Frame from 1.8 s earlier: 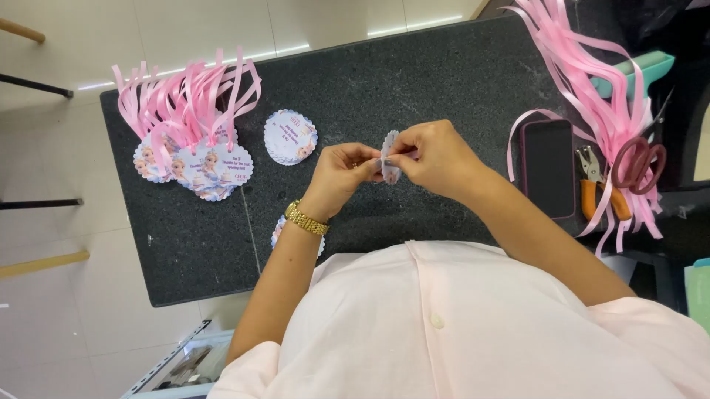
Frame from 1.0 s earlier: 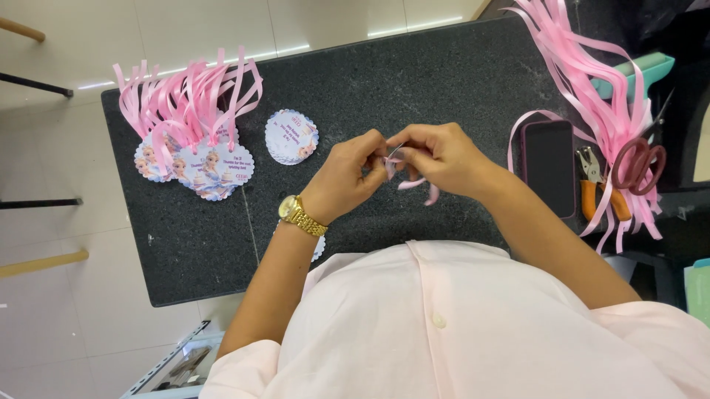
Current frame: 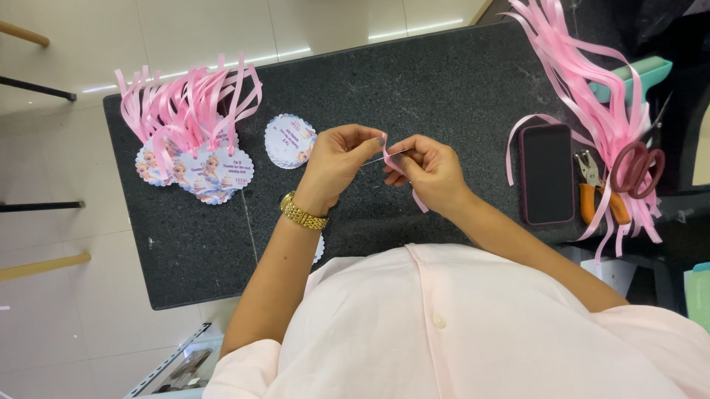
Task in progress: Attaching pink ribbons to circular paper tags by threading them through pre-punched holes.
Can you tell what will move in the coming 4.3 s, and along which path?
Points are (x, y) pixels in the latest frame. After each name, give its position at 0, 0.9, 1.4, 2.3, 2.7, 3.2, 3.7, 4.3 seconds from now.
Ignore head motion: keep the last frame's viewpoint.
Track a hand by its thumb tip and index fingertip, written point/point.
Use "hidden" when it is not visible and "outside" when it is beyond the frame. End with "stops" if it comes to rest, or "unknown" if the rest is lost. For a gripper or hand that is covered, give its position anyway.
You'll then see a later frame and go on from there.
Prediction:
round scalloped paper tag: (384, 157) (386, 157) (382, 163) (389, 179) (394, 186) (405, 183) (394, 190) (399, 203)
pink satin ribbon: (397, 168) (393, 165) (392, 168) (403, 148) (401, 152) (396, 155) (394, 166) (391, 178)
left hand: (387, 141)/(388, 134) (382, 149)/(379, 134) (384, 153)/(389, 129) (397, 152)/(402, 128) (399, 161)/(398, 139) (395, 162)/(397, 143) (395, 166)/(395, 149) (390, 184)/(389, 157)
right hand: (394, 156)/(388, 151) (392, 157)/(388, 151) (390, 162)/(384, 158) (415, 145)/(409, 149) (407, 146)/(402, 152) (407, 153)/(400, 154) (407, 159)/(394, 164) (401, 169)/(393, 170)

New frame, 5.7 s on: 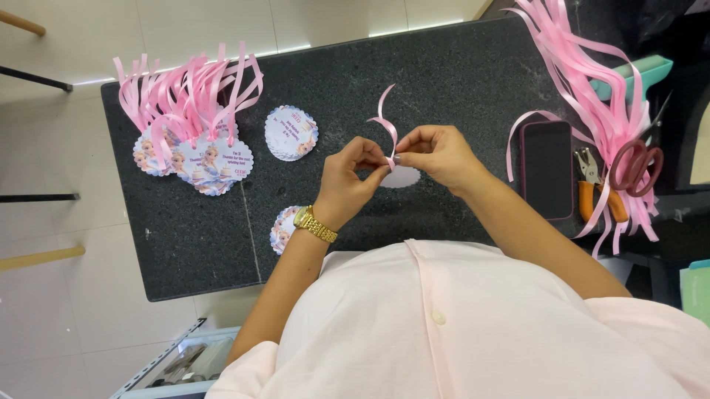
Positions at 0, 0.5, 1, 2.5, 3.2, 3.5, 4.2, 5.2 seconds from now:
round scalloped paper tag: (398, 174) (401, 169) (391, 172) (387, 184) (352, 140) (371, 141) (380, 149) (360, 129)
pink satin ribbon: (389, 131) (380, 130) (389, 128) (435, 156) (416, 151) (392, 168) (388, 147) (404, 153)
left hand: (390, 167)/(381, 158) (386, 160)/(373, 153) (387, 164)/(374, 157) (390, 170)/(371, 142) (362, 149)/(370, 152) (388, 159)/(389, 159) (384, 149)/(384, 157) (360, 135)/(367, 149)
right hand: (393, 161)/(395, 147) (395, 148)/(393, 138) (390, 159)/(398, 141) (387, 165)/(384, 155) (483, 156)/(470, 141) (400, 153)/(396, 149) (414, 125)/(409, 124) (427, 161)/(422, 182)

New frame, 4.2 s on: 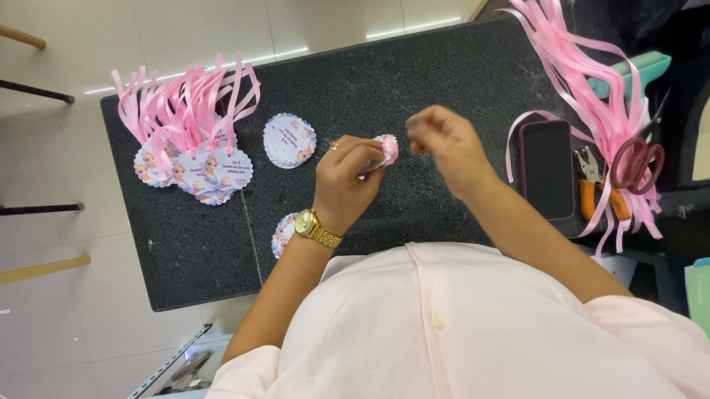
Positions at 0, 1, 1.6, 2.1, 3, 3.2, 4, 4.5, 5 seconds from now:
round scalloped paper tag: (377, 155) (355, 135) (361, 138) (376, 203) (224, 174) stops
pink satin ribbon: (386, 152) (402, 157) (391, 155) (396, 185) (176, 104) (199, 115) hidden hidden hidden
pink satin ribbon: hidden hidden hidden hidden hidden hidden (599, 81) (439, 133) (431, 118)
left hand: (382, 154)/(382, 162) (358, 140)/(365, 154) (374, 152)/(374, 161) (382, 198)/(368, 197) (230, 170)/(215, 129) (229, 152)/(203, 136) (336, 139)/(335, 132) (415, 144)/(428, 106) (396, 104)/(418, 104)
right hand: (411, 128)/(406, 127) (425, 164)/(421, 185) (393, 153)/(390, 161) (396, 184)/(399, 194) (597, 66)/(591, 55) (599, 72)/(604, 70) (593, 73)/(593, 74) (422, 150)/(419, 158) (423, 81)/(410, 92)

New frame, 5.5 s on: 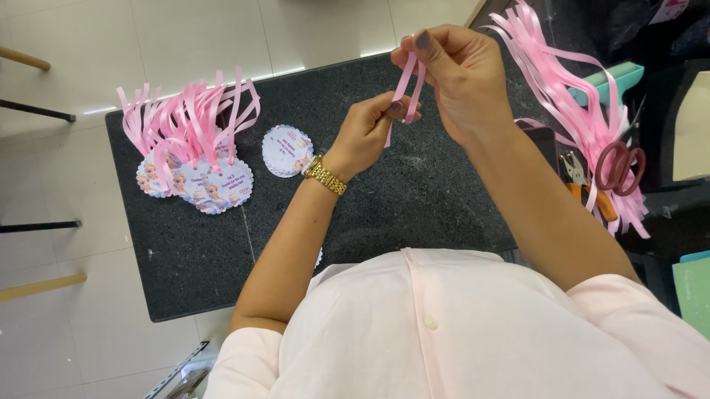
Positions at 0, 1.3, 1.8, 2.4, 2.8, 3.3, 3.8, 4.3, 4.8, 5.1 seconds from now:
round scalloped paper tag: (287, 151) (287, 151) (287, 151) (287, 151) (287, 151) (287, 151) (287, 149) (345, 153) (389, 162) (400, 167)
pink satin ribbon: (410, 80) (383, 192) (374, 153) (363, 130) (361, 136) (389, 169) (385, 184) (386, 192) (391, 181) (393, 183)
left hand: (400, 106)/(417, 106) (388, 148)/(376, 127) (379, 137)/(364, 112) (353, 90)/(341, 72) (360, 116)/(344, 97) (369, 161)/(367, 146) (297, 169)/(292, 160) (338, 167)/(337, 156) (386, 183)/(376, 167) (389, 182)/(385, 171)
right hand: (418, 37)/(406, 44) (361, 134)/(363, 137) (390, 129)/(381, 127) (368, 150)/(357, 162) (384, 132)/(378, 112) (391, 135)/(389, 135) (384, 157)/(384, 153) (373, 173)/(370, 171) (387, 165)/(385, 166) (392, 177)/(393, 177)

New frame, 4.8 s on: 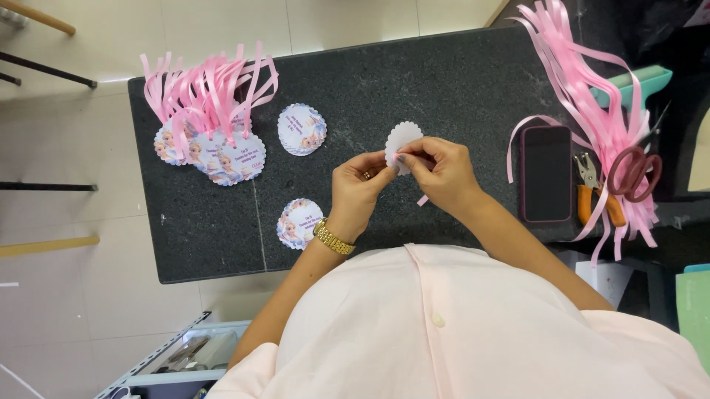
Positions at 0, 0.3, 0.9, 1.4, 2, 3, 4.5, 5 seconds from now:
round scalloped paper tag: (404, 147) (415, 154) (428, 168) (419, 177) (422, 168) (420, 180) (402, 138) (400, 141)
pink satin ribbon: (404, 167) (405, 170) (414, 176) (412, 182) (406, 175) (432, 167) (408, 146) (404, 147)
left hand: (398, 169)/(390, 153) (402, 168)/(399, 158) (412, 175)/(416, 164) (412, 184)/(409, 172) (403, 175)/(403, 165) (406, 185)/(407, 172) (399, 150)/(380, 136) (400, 150)/(386, 136)
right hand: (401, 151)/(399, 152) (404, 164)/(405, 164) (424, 173)/(420, 178) (420, 177)/(422, 181) (416, 174)/(412, 178) (412, 184)/(420, 170) (413, 149)/(410, 138) (410, 153)/(406, 142)

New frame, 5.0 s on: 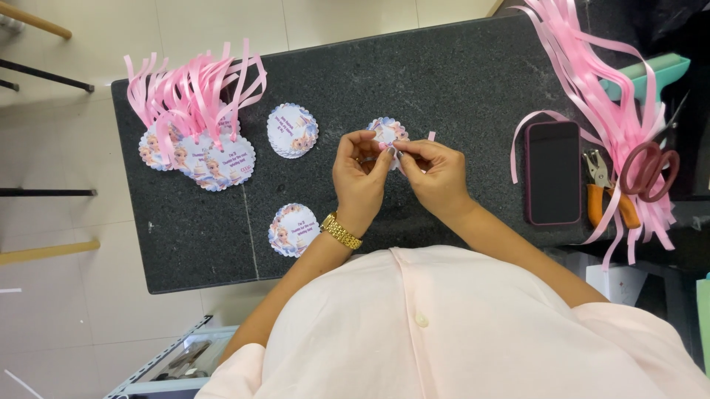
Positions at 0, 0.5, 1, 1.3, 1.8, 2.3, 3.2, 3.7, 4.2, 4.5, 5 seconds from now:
round scalloped paper tag: (387, 142) (393, 169) (394, 170) (385, 175) (385, 187) (389, 187) (385, 189) (388, 180) (367, 164) (357, 145) (369, 147)
pink satin ribbon: (395, 147) (419, 186) (398, 143) (402, 153) (400, 155) (400, 132) (391, 159) (394, 159) (410, 135) (394, 173) (405, 173)
left hand: (391, 151)/(375, 136) (392, 161)/(415, 144) (394, 146)/(400, 125) (397, 158)/(402, 133) (397, 168)/(402, 138) (389, 167)/(398, 140) (387, 159)/(384, 141) (389, 174)/(377, 146) (365, 162)/(367, 157) (376, 161)/(379, 160) (395, 165)/(392, 165)
right hand: (401, 154)/(396, 143) (402, 169)/(386, 155) (411, 151)/(407, 143) (411, 151)/(405, 157) (398, 151)/(400, 151) (395, 160)/(400, 160) (389, 167)/(383, 151) (402, 144)/(396, 143) (456, 108)/(454, 102) (425, 143)/(419, 143) (395, 157)/(395, 163)

